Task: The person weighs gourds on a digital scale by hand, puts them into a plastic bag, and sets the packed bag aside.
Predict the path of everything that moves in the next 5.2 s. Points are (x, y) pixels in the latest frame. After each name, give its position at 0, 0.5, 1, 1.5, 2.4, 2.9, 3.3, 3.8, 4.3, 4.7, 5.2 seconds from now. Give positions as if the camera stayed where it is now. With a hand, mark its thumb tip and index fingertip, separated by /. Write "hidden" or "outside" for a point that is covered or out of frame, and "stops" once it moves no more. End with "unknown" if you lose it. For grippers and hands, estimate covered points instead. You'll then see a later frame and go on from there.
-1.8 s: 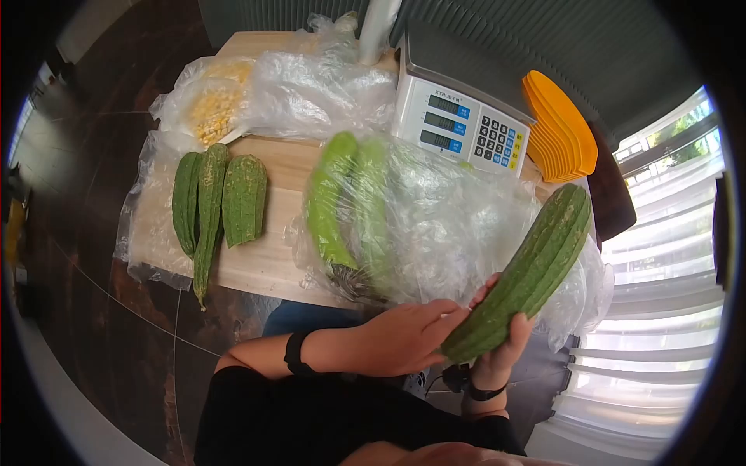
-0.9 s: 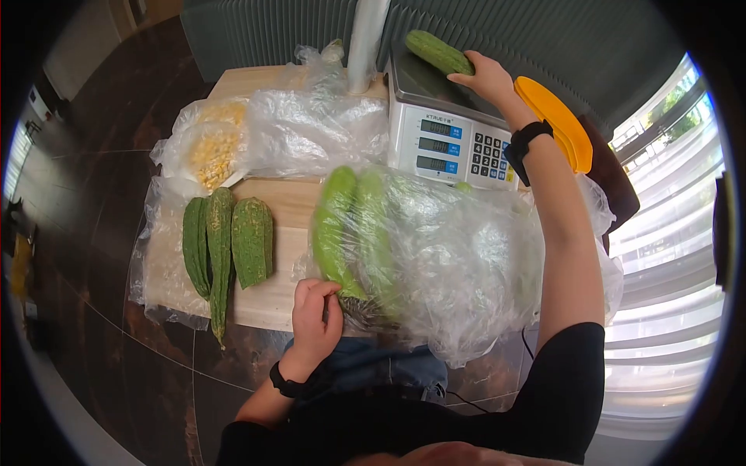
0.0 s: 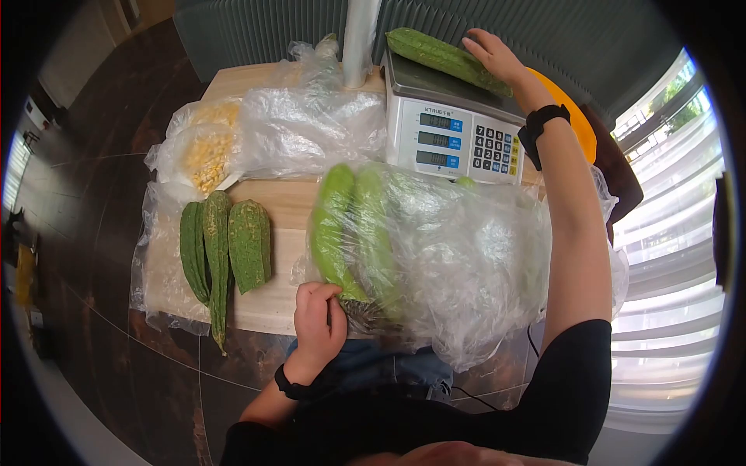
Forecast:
large ridged gourd: (448, 59) (445, 58) (439, 68) (417, 140) (706, 254) (521, 359) (486, 319) (452, 317) (388, 315) (362, 317) (392, 314)
small dark green gourd: (194, 250) (194, 250) (194, 250) (194, 250) (194, 250) (194, 250) (205, 257) (222, 271) (221, 275) (200, 296) (200, 296)
clear plastic bag: (163, 259) (163, 259) (163, 259) (163, 259) (147, 281) (139, 342) (139, 342) (139, 342) (139, 342) (169, 279) (103, 337)
right hand: (464, 43)/(469, 29) (460, 49)/(468, 39) (450, 98)/(464, 77) (468, 200)/(448, 157) unknown

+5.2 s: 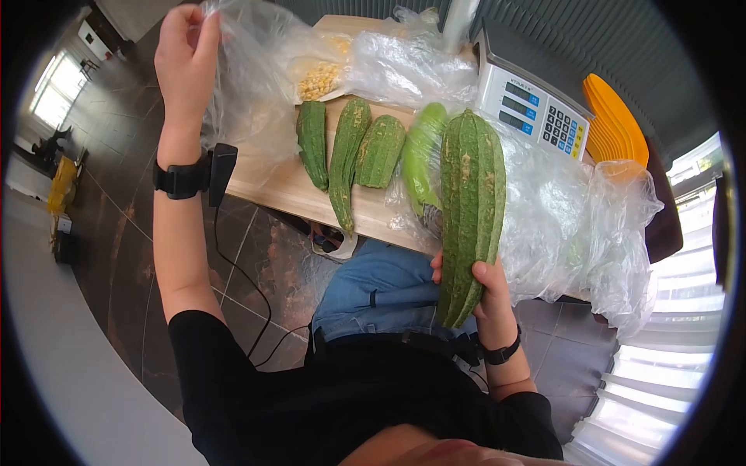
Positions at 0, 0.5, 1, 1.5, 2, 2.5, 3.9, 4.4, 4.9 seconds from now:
large ridged gourd: (470, 216) (513, 223) (494, 223) (478, 242) (489, 207) (437, 208) (212, 197) (218, 189) (217, 189)
short cut gourd: (380, 151) (380, 151) (380, 151) (380, 151) (380, 151) (380, 151) (380, 151) (378, 138) (376, 171)
clear plastic bag: (254, 82) (421, 88) (514, 121) (501, 112) (448, 166) (482, 191) (236, 163) (262, 178) (266, 182)
left hand: (210, 15)/(205, 20) (271, 1)/(283, 4) (344, 96)/(316, 57) (406, 102)/(408, 101) (482, 312)/(526, 278) (510, 337)/(540, 336) (200, 171)/(214, 171) (222, 168)/(224, 161) (220, 164)/(228, 160)
right hand: (478, 262)/(447, 235) (511, 275)/(475, 211) (502, 261)/(461, 214) (501, 303)/(470, 244) (496, 243)/(486, 208) (452, 258)/(464, 200) (344, 194)/(356, 172) (347, 165)/(380, 123) (384, 180)/(395, 153)

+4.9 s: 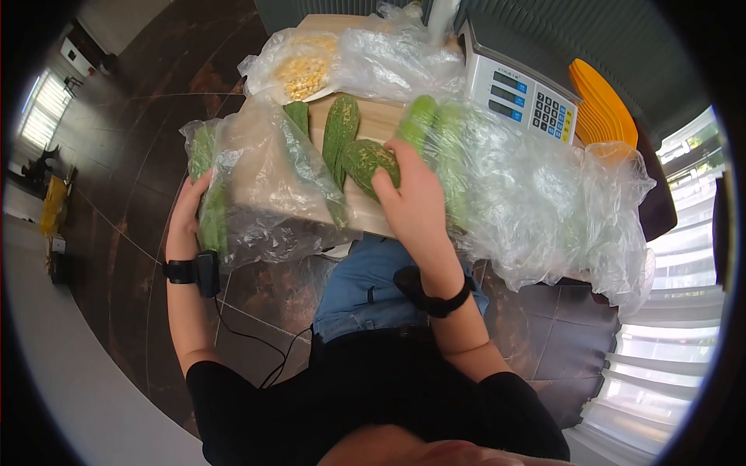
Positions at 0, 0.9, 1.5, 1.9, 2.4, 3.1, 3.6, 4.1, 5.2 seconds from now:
large ridged gourd: (210, 196) (219, 180) (220, 181) (220, 181) (220, 182) (221, 181) (222, 180) (223, 190) (252, 199)
short cut gourd: (373, 167) (546, 39) (519, 35) (518, 33) (518, 34) (518, 36) (516, 32) (440, 117) (387, 200)
clear plastic bag: (262, 184) (271, 179) (271, 178) (271, 177) (270, 177) (273, 175) (272, 173) (274, 175) (294, 173)
left hand: (212, 171)/(219, 166) (227, 157)/(236, 152) unknown
right hand: (380, 175)/(390, 147) (536, 30)/(546, 31) (506, 30)/(524, 25) (504, 30)/(524, 21) (493, 20)/(525, 16) (498, 14)/(530, 12) (503, 22)/(521, 19) (459, 102)/(431, 86) (403, 243)/(407, 155)

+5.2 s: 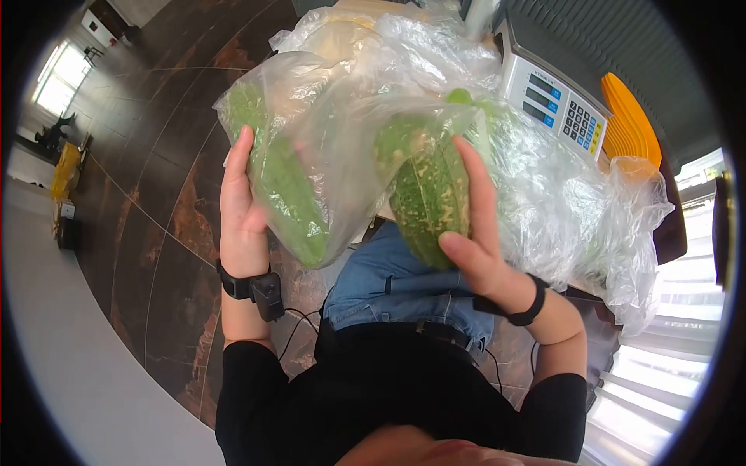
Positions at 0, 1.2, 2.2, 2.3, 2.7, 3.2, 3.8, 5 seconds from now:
large ridged gourd: (277, 175) (254, 139) (265, 137) stops
short cut gourd: (427, 190) (297, 128) (304, 122) stops
long tapered gourd: (374, 135) (374, 135) (372, 143) (373, 147) (420, 219) (621, 105) (569, 55) (571, 61)
clear plastic bag: (326, 151) (305, 134) (309, 143) (311, 142) (306, 149) (308, 145) stops
left hand: (247, 131)/(278, 121) (269, 125)/(253, 111) (290, 150)/(268, 123) (292, 155)/(269, 123) (295, 158)/(271, 122) stops
right hand: (441, 237)/(451, 146) (268, 145)/(313, 107) (354, 152)/(397, 115) (356, 159)/(400, 123) (412, 250)/(434, 175) (607, 81)/(604, 86) (553, 50)/(567, 49) (560, 38)/(580, 45)

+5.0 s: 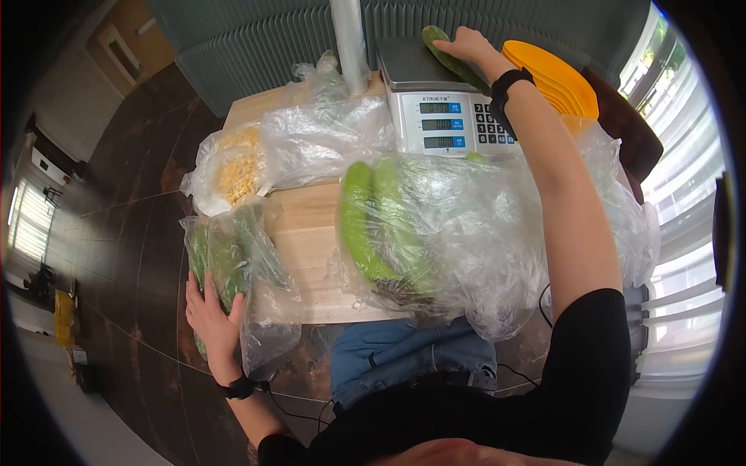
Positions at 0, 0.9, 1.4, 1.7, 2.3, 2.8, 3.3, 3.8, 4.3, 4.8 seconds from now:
long tapered gourd: (456, 61) (374, 175) (392, 340) (350, 387) (348, 386) (274, 313) (247, 266) (237, 260) (237, 263) (280, 250)
small dark green gourd: (260, 245) (260, 245) (260, 245) (260, 245) (260, 245) (260, 245) (260, 245) (260, 245) (287, 257) (315, 261)
clear plastic bag: (241, 282) (251, 282) (248, 298) (249, 298) (247, 286) (233, 291) (237, 288) (233, 285) (231, 285) (245, 282)
left hand: (238, 296)/(206, 271) (250, 287)/(212, 274) (276, 346)/(255, 325) (251, 329)/(243, 325) (246, 314)/(239, 314) (240, 318)/(230, 311) (296, 322)/(253, 304) (250, 312)/(227, 300) (254, 312)/(224, 295) (282, 309)/(249, 288)
right hand: (433, 44)/(458, 37) (373, 172)/(357, 202) (435, 397)/(395, 354) (356, 411)/(352, 397) (389, 400)/(347, 376) (263, 335)/(253, 303) (244, 301)/(238, 251) (293, 270)/(286, 248) (288, 307)/(280, 273) (318, 299)/(311, 265)

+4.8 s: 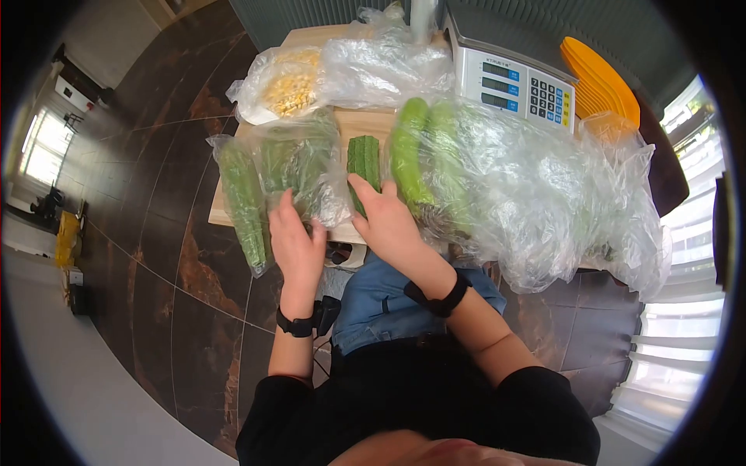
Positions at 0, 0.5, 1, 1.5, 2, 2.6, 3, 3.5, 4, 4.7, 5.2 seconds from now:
small dark green gourd: (364, 175) (534, 154) (526, 23) (516, 27) (519, 28) (461, 23) (384, 303) (353, 249) (353, 190) (357, 180) (347, 174)
clear plastic bag: (283, 184) (284, 178) (298, 183) (293, 171) (293, 171) (290, 181) (292, 184) (291, 179) (309, 200) (332, 214) (329, 212)
left hand: (315, 220)/(287, 190) (324, 203)/(322, 170) (359, 219)/(353, 207) (349, 218)/(341, 196) (354, 217)/(348, 194) (346, 210)/(340, 201) (372, 211)/(362, 206) (331, 192)/(331, 185) (422, 255)/(417, 251) (333, 119)/(329, 99) (363, 109)/(357, 110)
right hand: (357, 214)/(358, 178) (580, 205)/(555, 134) (531, 35)/(534, 16) (517, 30)/(518, 11) (518, 21)/(527, 8) (473, 37)/(468, 13) (414, 315)/(376, 282) (367, 278)/(365, 224) (348, 246)/(349, 218) (350, 212)/(363, 177) (336, 209)/(368, 174)

